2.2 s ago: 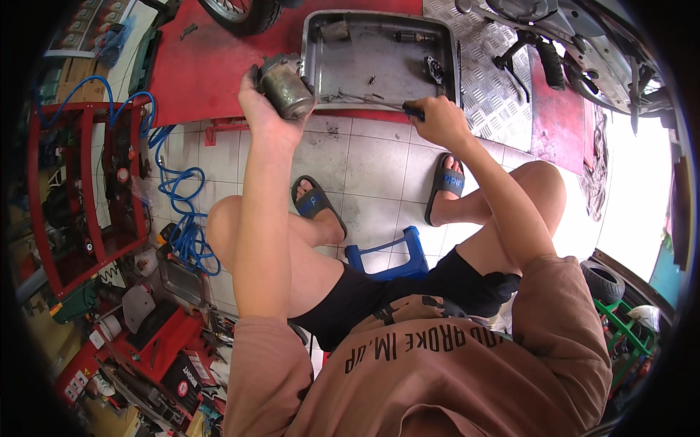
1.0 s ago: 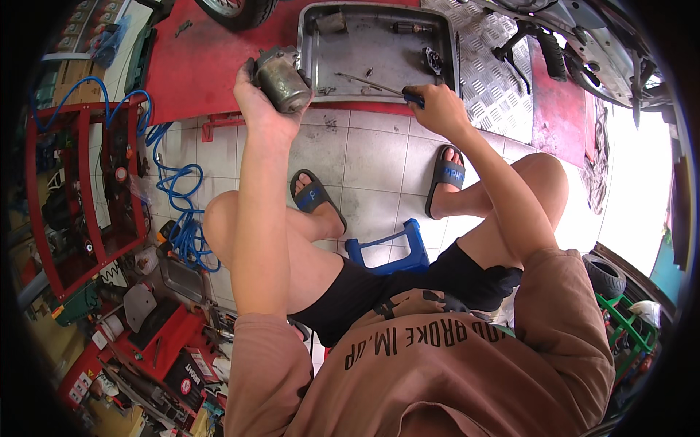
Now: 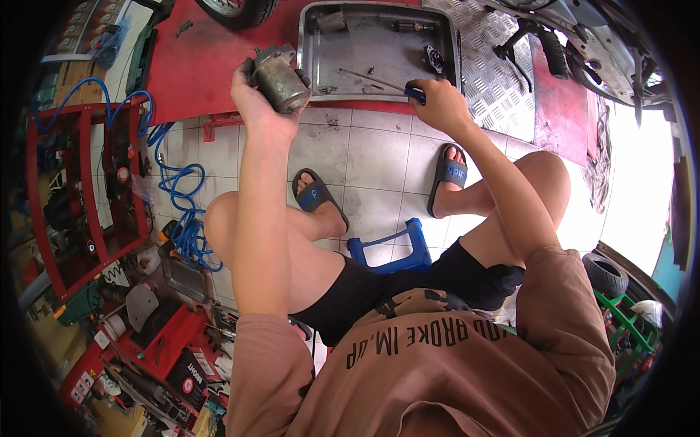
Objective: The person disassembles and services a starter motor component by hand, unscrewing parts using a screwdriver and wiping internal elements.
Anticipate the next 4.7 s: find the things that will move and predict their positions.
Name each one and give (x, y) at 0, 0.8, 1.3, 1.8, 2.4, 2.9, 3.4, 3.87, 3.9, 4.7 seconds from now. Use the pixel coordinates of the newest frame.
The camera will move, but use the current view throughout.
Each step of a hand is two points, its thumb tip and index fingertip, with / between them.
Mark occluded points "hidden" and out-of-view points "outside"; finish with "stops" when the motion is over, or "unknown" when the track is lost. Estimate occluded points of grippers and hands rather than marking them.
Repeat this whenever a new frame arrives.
long blue-handled screwdriver: (405, 90) (412, 95) (414, 93) (414, 93) (417, 91) (415, 90) (414, 89) (413, 89) (412, 88) (415, 73)
right hand: (415, 100)/(410, 89) (423, 103)/(419, 93) (427, 102)/(422, 91) (425, 103)/(421, 92) (428, 99)/(424, 89) (426, 98)/(422, 89) (426, 97)/(427, 86) (427, 99)/(431, 76) (427, 98)/(430, 72) (430, 72)/(438, 57)

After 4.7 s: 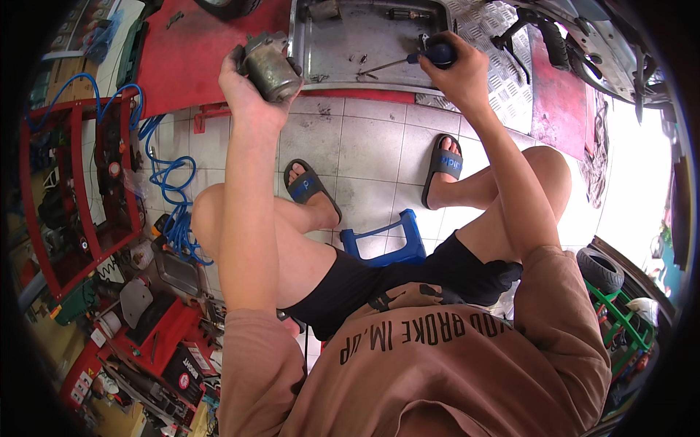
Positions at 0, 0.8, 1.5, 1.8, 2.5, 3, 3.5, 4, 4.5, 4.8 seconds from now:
grey metal starter motor: (270, 70) (271, 70) (274, 71) (287, 71) (317, 65) (310, 66) (309, 66) (315, 70) (346, 89) (349, 88)
long blue-handled screwdriver: (409, 59) (411, 60) (414, 56) (428, 45) (493, 49) (499, 55) (496, 70) (506, 74) (391, 85) (382, 89)
left hand: (237, 50)/(265, 41) (237, 51)/(265, 41) (239, 51)/(267, 42) (272, 40)/(283, 43) (302, 34)/(329, 37) (296, 37)/(317, 37) (295, 37)/(315, 39) (307, 39)/(324, 43) (343, 55)/(362, 64) (344, 55)/(365, 62)
right hand: (424, 58)/(433, 42) (427, 57)/(436, 42) (432, 53)/(442, 38) (455, 40)/(468, 28) (543, 53)/(558, 46) (554, 60)/(569, 54) (548, 77)/(563, 68) (561, 74)/(576, 61) (389, 90)/(386, 77) (388, 96)/(378, 80)

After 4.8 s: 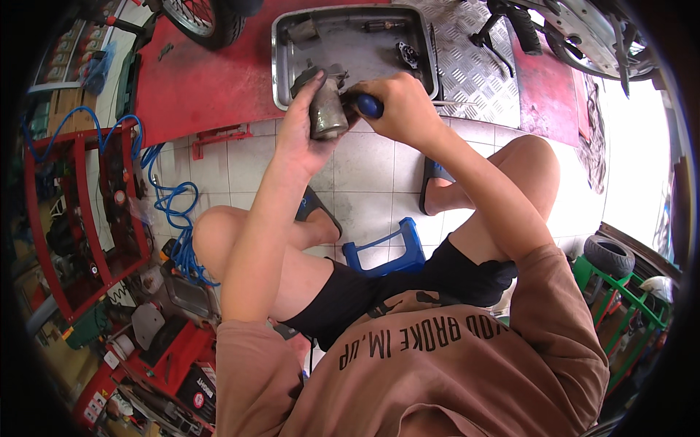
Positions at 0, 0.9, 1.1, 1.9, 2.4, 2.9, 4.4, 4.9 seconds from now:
grey metal starter motor: (325, 104) (331, 109) (328, 108) (325, 108) (315, 103) (301, 102) stops
long blue-handled screwdriver: (357, 102) (362, 90) (361, 94) (363, 101) (427, 63) (457, 80) (440, 108) (441, 111)
left hand: (316, 74)/(337, 77) (329, 78)/(344, 83) (328, 79)/(342, 84) (328, 79)/(338, 84) (321, 74)/(324, 79) (306, 75)/(302, 80) (302, 80)/(298, 87) (301, 80)/(298, 87)
right hand: (363, 107)/(352, 93) (364, 100)/(360, 83) (366, 102)/(357, 82) (367, 106)/(359, 92) (414, 68)/(421, 57) (515, 73)/(497, 62) (484, 116)/(482, 97) (488, 121)/(482, 101)

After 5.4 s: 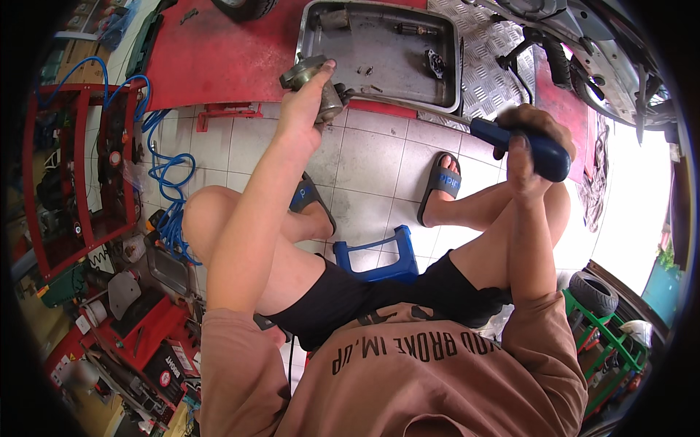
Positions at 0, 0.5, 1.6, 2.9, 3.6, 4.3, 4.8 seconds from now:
grey metal starter motor: (322, 90) (320, 90) (315, 93) (315, 90) (311, 89) (262, 86) (256, 86)
long blue-handled screwdriver: (466, 123) (469, 130) (458, 138) (454, 111) (478, 87) (441, 67) (409, 80)
left hand: (332, 66)/(325, 74) (330, 64)/(324, 72) (315, 64)/(320, 73) (319, 63)/(319, 72) (317, 62)/(313, 70) (233, 60)/(255, 59) (216, 75)/(251, 60)
right hand: (506, 138)/(509, 120) (507, 146)/(512, 128) (495, 162)/(504, 143) (489, 115)/(490, 106) (518, 92)/(517, 86) (529, 106)/(494, 82) (462, 146)/(440, 100)

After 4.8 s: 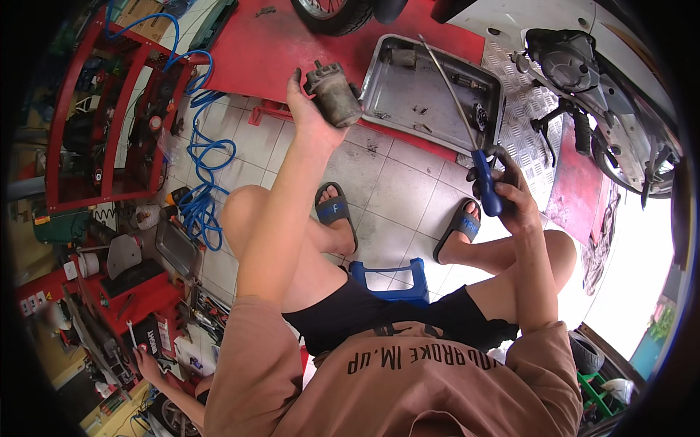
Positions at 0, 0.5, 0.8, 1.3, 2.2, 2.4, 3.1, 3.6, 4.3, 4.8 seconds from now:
grey metal starter motor: (334, 96) (334, 97) (338, 99) (342, 98) (341, 99) (343, 98) (375, 84) (334, 93) (342, 92) (349, 91)
long blue-handled screwdriver: (467, 127) (444, 132) (434, 141) (424, 147) (422, 148) (424, 147) (449, 137) (422, 142) (427, 143) (432, 140)
left hand: (300, 74)/(335, 72) (301, 79)/(335, 73) (301, 76)/(332, 73) (304, 76)/(333, 70) (303, 80)/(333, 72) (307, 77)/(336, 72) (329, 66)/(359, 70) (289, 77)/(318, 68) (299, 79)/(329, 66) (303, 79)/(330, 69)
right hand: (499, 188)/(486, 148) (480, 196)/(468, 163) (460, 188)/(458, 168) (451, 187)/(450, 169) (448, 187)/(447, 170) (449, 187)/(448, 171) (465, 177)/(462, 179) (451, 174)/(455, 175) (461, 171)/(461, 176) (463, 174)/(466, 169)

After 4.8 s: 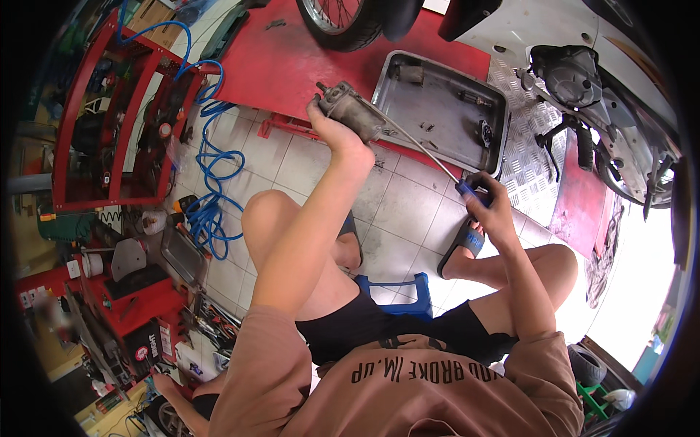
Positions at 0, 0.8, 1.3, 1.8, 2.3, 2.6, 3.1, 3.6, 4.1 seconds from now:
grey metal starter motor: (352, 113) (374, 102) (345, 113) (351, 116) (348, 117) stops
long blue-handled screwdriver: (433, 158) (462, 143) (434, 153) stops
left hand: (308, 101)/(333, 91) (324, 96)/(347, 87) (302, 101)/(327, 91) (308, 102)/(331, 92) (304, 105)/(331, 93) stops
right hand: (463, 192)/(467, 186) (487, 172)/(483, 174) (470, 183)/(470, 183) (465, 188)/(468, 190) (459, 202)/(468, 189) (455, 201)/(466, 187) (462, 189)/(467, 184) stops

